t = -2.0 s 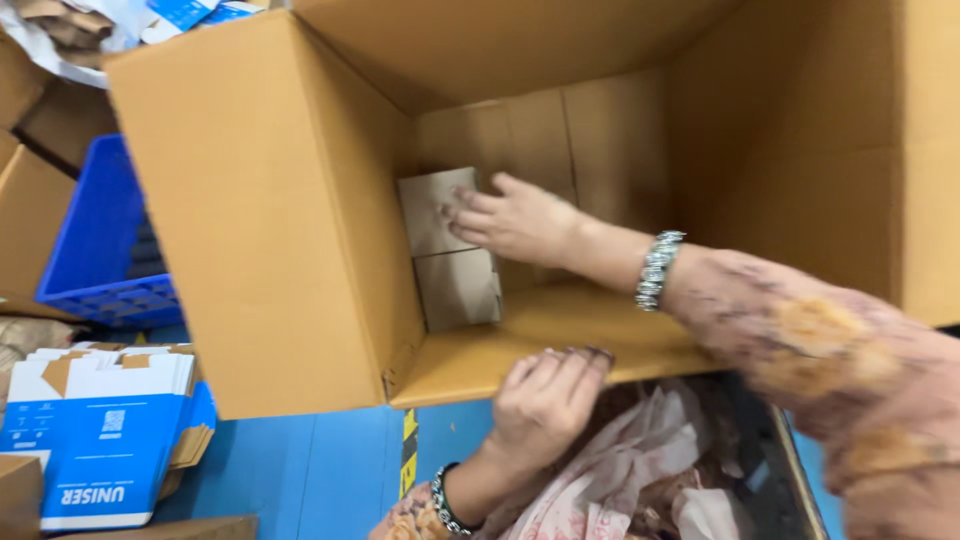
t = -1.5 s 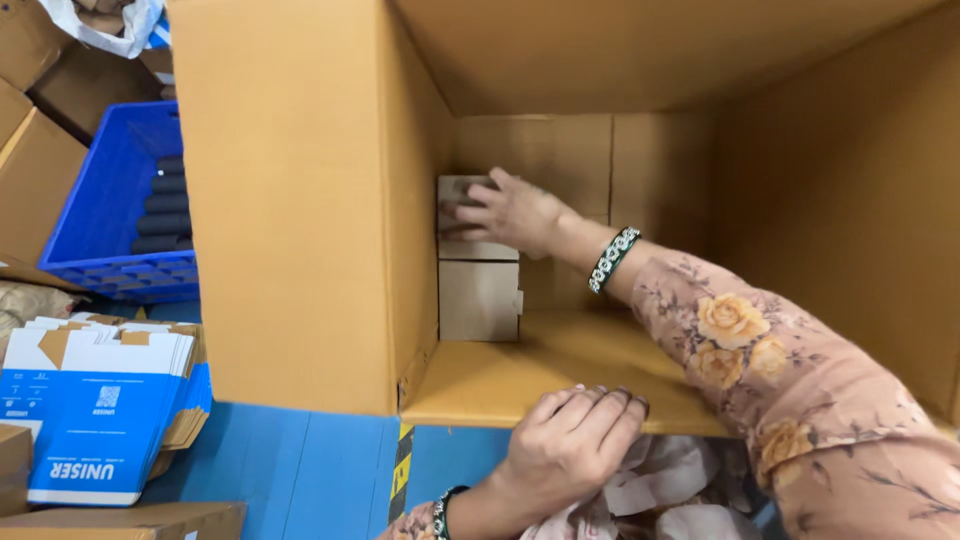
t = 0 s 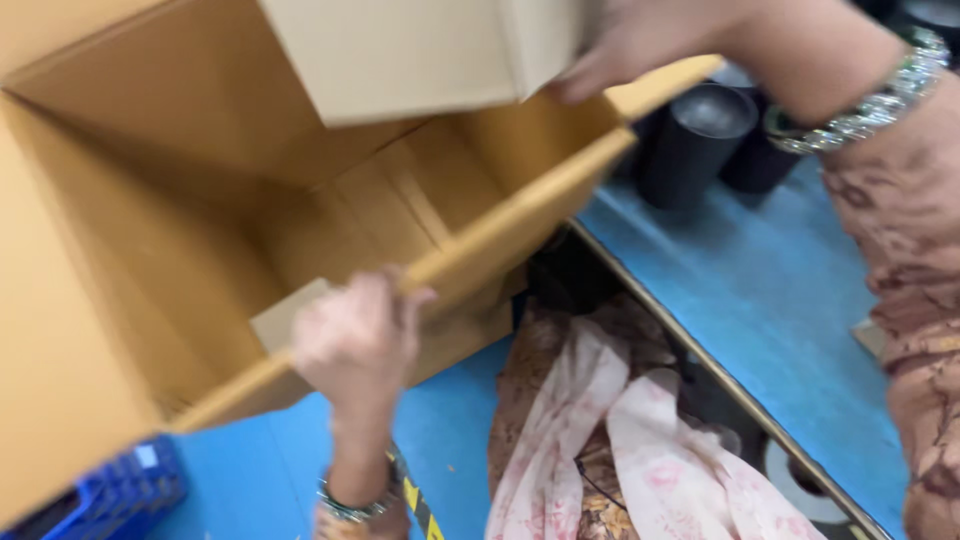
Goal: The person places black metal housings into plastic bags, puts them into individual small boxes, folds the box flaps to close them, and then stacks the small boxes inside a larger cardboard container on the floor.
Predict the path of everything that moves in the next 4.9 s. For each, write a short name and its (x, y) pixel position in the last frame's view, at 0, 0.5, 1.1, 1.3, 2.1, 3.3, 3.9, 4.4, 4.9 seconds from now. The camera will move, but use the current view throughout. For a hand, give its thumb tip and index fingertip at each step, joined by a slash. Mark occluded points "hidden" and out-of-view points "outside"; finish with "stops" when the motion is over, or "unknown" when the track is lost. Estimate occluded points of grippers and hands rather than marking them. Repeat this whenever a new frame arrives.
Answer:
large open cardboard carton: (307, 218) (409, 143) (503, 185) stops
small tan cardboard box: (427, 45) outside (934, 372) (946, 378) (924, 379) (902, 375) (922, 385) (913, 389) (870, 379)
clear plastic bag: hidden hidden hidden hidden hidden (876, 395) (897, 397) (930, 372) (884, 364)
left hand: (424, 282)/(389, 281) (425, 209)/(387, 166) (884, 452)/(921, 405) (876, 445)/(917, 409) (862, 444)/(835, 410) (845, 457)/(841, 432) (875, 391)/(873, 336) (900, 329)/(894, 280) (777, 315)/(795, 308)
right hand: (570, 99)/(587, 73) outside outside outside (933, 436)/outside outside (930, 387)/outside outside outside

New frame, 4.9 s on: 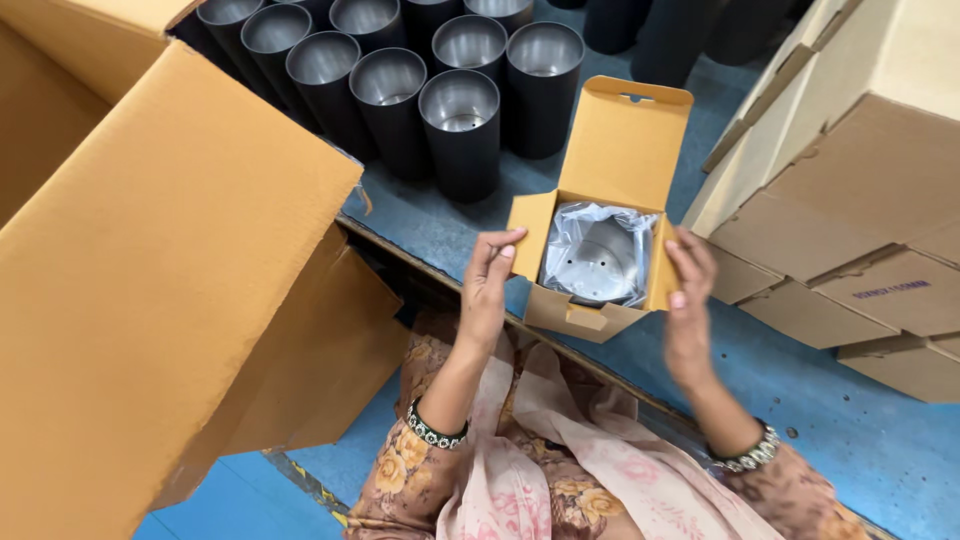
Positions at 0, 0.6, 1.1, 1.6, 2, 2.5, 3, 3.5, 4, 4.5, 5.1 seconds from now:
small tan cardboard box: (594, 270) (591, 274) (592, 274) (586, 274) (582, 269) (583, 272) (621, 279) (633, 282) (631, 272) (601, 278) (599, 285)
black cylindrical metal housing: (597, 260) (597, 260) (597, 260) (606, 267) (590, 257) (580, 169) (467, 19) (519, 185) (534, 135) (539, 149) (539, 149)
clear plastic bag: (597, 252) (606, 251) (592, 256) (606, 254) (587, 248) (588, 245) (640, 250) (644, 288) (652, 247) (635, 264) (581, 276)
left hand: (510, 250)/(524, 236) (617, 296)/(605, 257) (565, 314)/(554, 300) (570, 299)/(583, 295) (572, 313)/(568, 302) (546, 191)/(557, 177) outside (513, 163)/(515, 159) (551, 165)/(551, 113) (607, 303)/(625, 269) (515, 197)/(528, 170)
right hand: (673, 295)/(667, 244) (631, 321)/(652, 246) (613, 326)/(635, 293) (610, 326)/(679, 274) (578, 318)/(599, 265) (569, 308)/(591, 258) (622, 306)/(619, 288) (605, 353)/(599, 335) (627, 317)/(640, 273) (586, 336)/(627, 274) (599, 328)/(640, 272)

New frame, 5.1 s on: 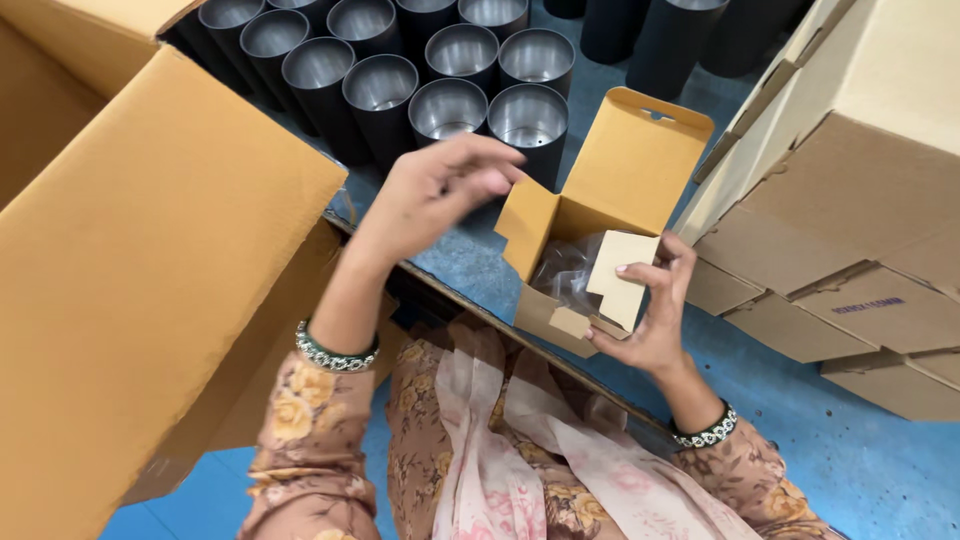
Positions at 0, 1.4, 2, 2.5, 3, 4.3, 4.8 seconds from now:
large open cardboard carton: (127, 240) (127, 240) (127, 240) (127, 240) (127, 240) (127, 240) outside
left hand: (503, 191)/(518, 165) (566, 320)/(575, 299) (571, 329)/(580, 302) (572, 326)/(583, 304) (576, 328)/(585, 312) (281, 439)/(237, 425) (101, 355)/(5, 353)
right hand: (587, 325)/(627, 269) (594, 356)/(648, 254) (575, 349)/(587, 331) (581, 348)/(591, 331) (593, 331)/(595, 267) unknown

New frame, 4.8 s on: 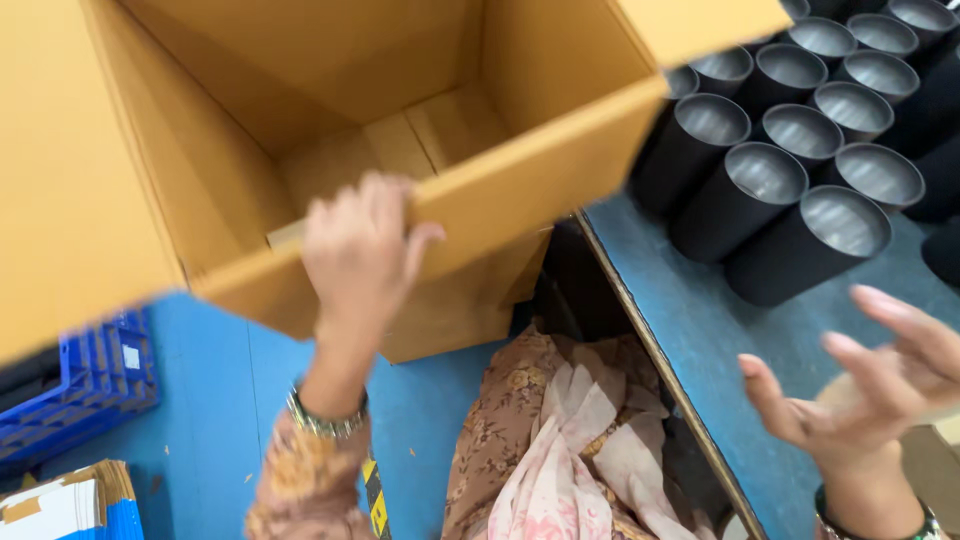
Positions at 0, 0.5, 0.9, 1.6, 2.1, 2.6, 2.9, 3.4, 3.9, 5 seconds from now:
large open cardboard carton: (360, 143) (388, 153) (401, 159) (402, 129) (411, 145) (408, 147) (411, 123) (446, 169) stops
small tan cardboard box: (288, 235) (288, 235) (357, 267) (381, 253) (408, 239) (383, 195) (253, 59) (604, 461) (844, 480) (879, 500)
left hand: (441, 235)/(403, 194) (405, 290)/(390, 230) (380, 308)/(387, 303) (384, 298)/(400, 247) (418, 271)/(426, 227) (388, 213)/(349, 130) (266, 142)/(216, 79) (602, 490)/(622, 393) (798, 507)/(884, 458) (877, 464)/(914, 416)
right hand: (748, 347)/(834, 326) (501, 276)/(506, 234) (512, 267)/(511, 247) (477, 279)/(493, 251) (478, 295)/(491, 260) (479, 286)/(499, 250) (457, 214)/(469, 158) (735, 329)/(725, 270) (772, 513)/(907, 490) (780, 515)/(905, 526)

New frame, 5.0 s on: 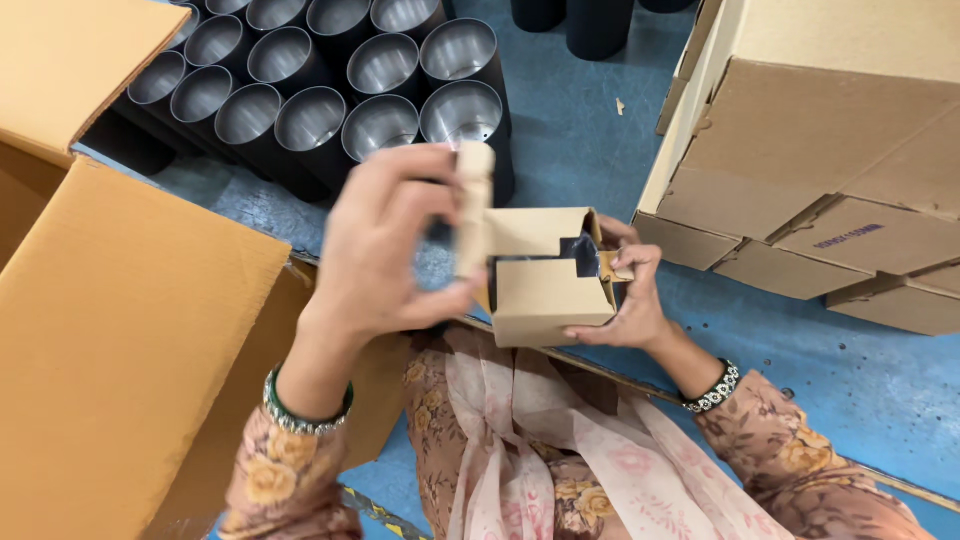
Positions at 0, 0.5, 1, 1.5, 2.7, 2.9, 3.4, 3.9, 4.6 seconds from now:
small tan cardboard box: (547, 278) (546, 273) (513, 264) (537, 252) (523, 285) (497, 294) (500, 297) (511, 292) (533, 276)
black cylindrical metal housing: hidden hidden hidden hidden (492, 302) (492, 302) (492, 302) (492, 302) (528, 279)
clear plastic bag: (583, 255) (578, 272) (518, 279) (554, 273) (506, 277) (506, 277) (504, 270) (556, 279) (554, 270)
left hand: (481, 274)/(456, 222) (431, 286)/(418, 266) (533, 271)/(503, 207) (545, 281)/(521, 221) (506, 349)/(444, 291) (482, 334)/(452, 277) (501, 322)/(492, 308) (515, 281)/(524, 276) (556, 309)/(540, 299)

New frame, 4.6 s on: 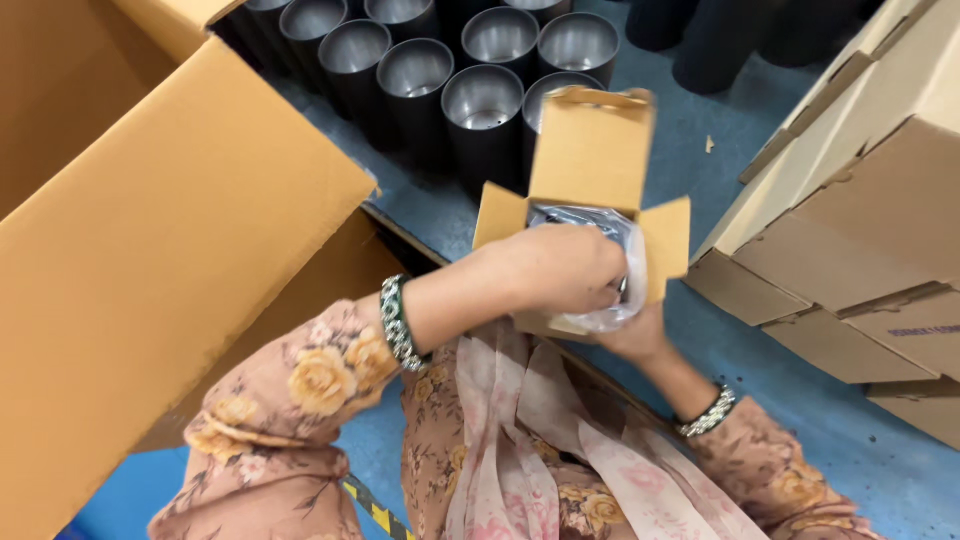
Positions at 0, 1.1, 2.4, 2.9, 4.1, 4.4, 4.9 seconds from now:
small tan cardboard box: (582, 270) (582, 273) (503, 395) (571, 332) (573, 335) (578, 337) (581, 333)
black cylindrical metal housing: (597, 262) (595, 5) (494, 179) (514, 187) stops
clear plastic bag: (603, 270) (584, 237) (490, 402) (581, 346) (563, 335) (589, 360) (582, 372)
left hand: (606, 303)/(590, 291) (447, 63)/outside (480, 209)/(494, 195) (480, 206)/(464, 136) (509, 303)/(515, 268) (557, 309)/(555, 252) (542, 410)/(545, 356)
right hand: (576, 315)/(607, 258) (583, 338)/(650, 266) (575, 429)/(585, 336) (594, 431)/(600, 353) (590, 384)/(615, 324) (583, 388)/(617, 327) (594, 389)/(642, 295)

